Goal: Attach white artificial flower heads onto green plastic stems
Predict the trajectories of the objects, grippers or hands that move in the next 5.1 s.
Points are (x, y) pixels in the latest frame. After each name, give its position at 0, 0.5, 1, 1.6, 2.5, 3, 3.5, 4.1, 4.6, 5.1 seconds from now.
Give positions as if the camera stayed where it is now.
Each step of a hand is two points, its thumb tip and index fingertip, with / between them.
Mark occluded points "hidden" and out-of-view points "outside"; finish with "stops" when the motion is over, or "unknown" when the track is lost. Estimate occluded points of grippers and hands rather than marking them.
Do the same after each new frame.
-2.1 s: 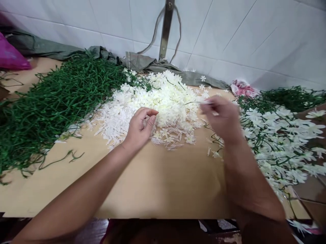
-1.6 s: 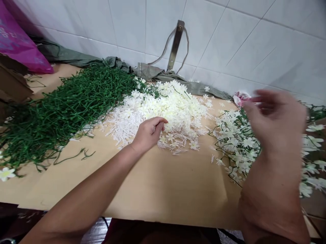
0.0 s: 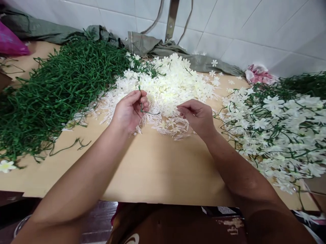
green plastic stem: (141, 102) (130, 110) (135, 113) (156, 115) (155, 115) (157, 116) stops
left hand: (143, 90)/(144, 95) (128, 79)/(137, 89) (140, 85)/(145, 94) (168, 113)/(167, 112) (165, 110)/(162, 113) (168, 109)/(164, 111) (176, 111)/(167, 112) (171, 110)/(168, 109) (178, 112)/(167, 113) (175, 113)/(167, 113)
right hand: (178, 108)/(177, 111) (164, 127)/(170, 125) (172, 117)/(166, 112) (172, 112)/(173, 109) (170, 111)/(169, 113) (170, 109)/(170, 112) (171, 108)/(170, 110) (172, 108)/(174, 110) (168, 112)/(171, 108) (168, 113)/(170, 112)

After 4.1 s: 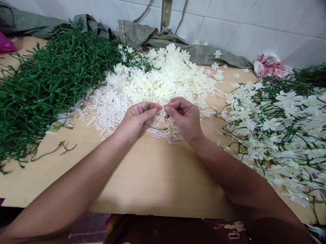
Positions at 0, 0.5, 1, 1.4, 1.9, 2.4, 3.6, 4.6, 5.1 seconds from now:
green plastic stem: (148, 117) (148, 118) (148, 118) (151, 120) (153, 129) (150, 131) (149, 126) (147, 131) (147, 133)
white flower head: (162, 110) (160, 109) (162, 111) (167, 108) (164, 115) (162, 116) (161, 111) (161, 116) (161, 119)
left hand: (162, 111)/(160, 109) (170, 113)/(159, 114) (167, 114)/(158, 114) (160, 106)/(160, 119) (166, 116)/(158, 130) (165, 116)/(155, 129) (164, 109)/(159, 120) (164, 115)/(152, 126) (166, 116)/(154, 128)
right hand: (162, 108)/(167, 110) (159, 113)/(164, 108) (158, 115)/(163, 112) (165, 107)/(170, 111) (163, 112)/(168, 119) (160, 115)/(167, 123) (162, 114)/(163, 114) (155, 120)/(164, 125) (156, 122)/(164, 126)

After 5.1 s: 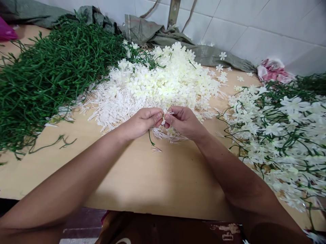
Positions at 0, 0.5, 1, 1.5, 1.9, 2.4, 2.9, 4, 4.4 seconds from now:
green plastic stem: (150, 130) (150, 134) (170, 105) (126, 82) (129, 104) (156, 121) (157, 123) (153, 117) (150, 116)
white flower head: (165, 117) (164, 119) (187, 97) (150, 45) (146, 122) hidden hidden (150, 137) (148, 138)
white flower head: hidden hidden hidden hidden hidden hidden (170, 116) (167, 112) (165, 111)
left hand: (171, 114)/(156, 126) (172, 118)/(158, 129) (163, 118)/(169, 101) (114, 68)/(128, 68) (138, 84)/(144, 87) (161, 116)/(163, 110) (163, 118)/(165, 114) (166, 113)/(157, 112) (166, 113)/(157, 112)
right hand: (159, 120)/(167, 124) (157, 123)/(166, 127) (186, 84)/(189, 102) (155, 133)/(159, 126) (155, 148)/(159, 144) (178, 129)/(176, 133) (176, 117)/(175, 117) (170, 108)/(170, 109) (171, 110)/(166, 112)

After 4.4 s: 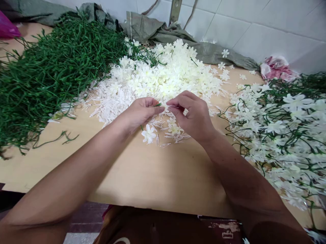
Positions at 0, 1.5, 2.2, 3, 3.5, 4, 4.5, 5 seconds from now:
white flower head: (149, 134) (142, 138) (143, 139) (148, 141) (145, 140) (145, 139) (140, 139) (147, 141)
left hand: (167, 110)/(158, 109) (168, 114)/(161, 108) (173, 115)/(164, 107) (176, 113)/(163, 111) (172, 112)/(162, 108) (172, 112)/(159, 112) (175, 114)/(164, 114) (174, 111)/(164, 114)
right hand: (172, 106)/(167, 109) (169, 107)/(170, 115) (169, 106)/(172, 108) (169, 108)/(171, 113) (169, 107)/(170, 113) (169, 108)/(172, 114) (166, 111)/(171, 112) (158, 115)/(169, 113)

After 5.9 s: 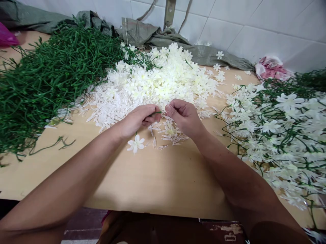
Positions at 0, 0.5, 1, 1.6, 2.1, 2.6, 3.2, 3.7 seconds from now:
green plastic stem: (148, 119) (149, 120) (147, 122) (150, 124) (151, 129) (151, 125) (153, 124) (155, 125)
white flower head: (136, 144) (143, 143) (144, 145) (152, 146) (158, 150) (154, 145) (155, 143) (160, 142)
white flower head: (165, 108) (164, 111) (162, 112) (163, 112) (162, 116) (165, 109) stops
left hand: (160, 108)/(157, 120) (167, 109)/(153, 120) (169, 110)/(151, 120) (166, 108)/(154, 121) (162, 112)/(157, 123) (168, 107)/(157, 120) (167, 108)/(161, 120) (163, 112)/(162, 119)
right hand: (163, 106)/(171, 116) (161, 108)/(170, 119) (161, 112)/(171, 122) (158, 111)/(166, 120) (158, 114)/(167, 121) (168, 103)/(170, 118) (163, 107)/(168, 117) (165, 105)/(170, 118)

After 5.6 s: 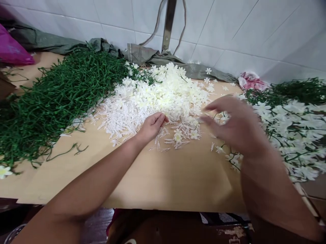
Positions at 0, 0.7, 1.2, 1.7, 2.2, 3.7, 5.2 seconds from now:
white flower head: (178, 137) (182, 108) (165, 114) (167, 117) (160, 124) (165, 117) (165, 118)
left hand: (167, 114)/(168, 123) (165, 117)/(167, 119) (171, 120)/(168, 116) (166, 112)/(167, 115) (158, 104)/(167, 113) (163, 118)/(161, 117) (163, 117)/(161, 117)
right hand: (202, 120)/(204, 113) (178, 111)/(175, 104) (174, 116)/(167, 105) (171, 120)/(169, 117) (160, 127)/(162, 126) (172, 118)/(171, 119) (169, 118)/(168, 121)

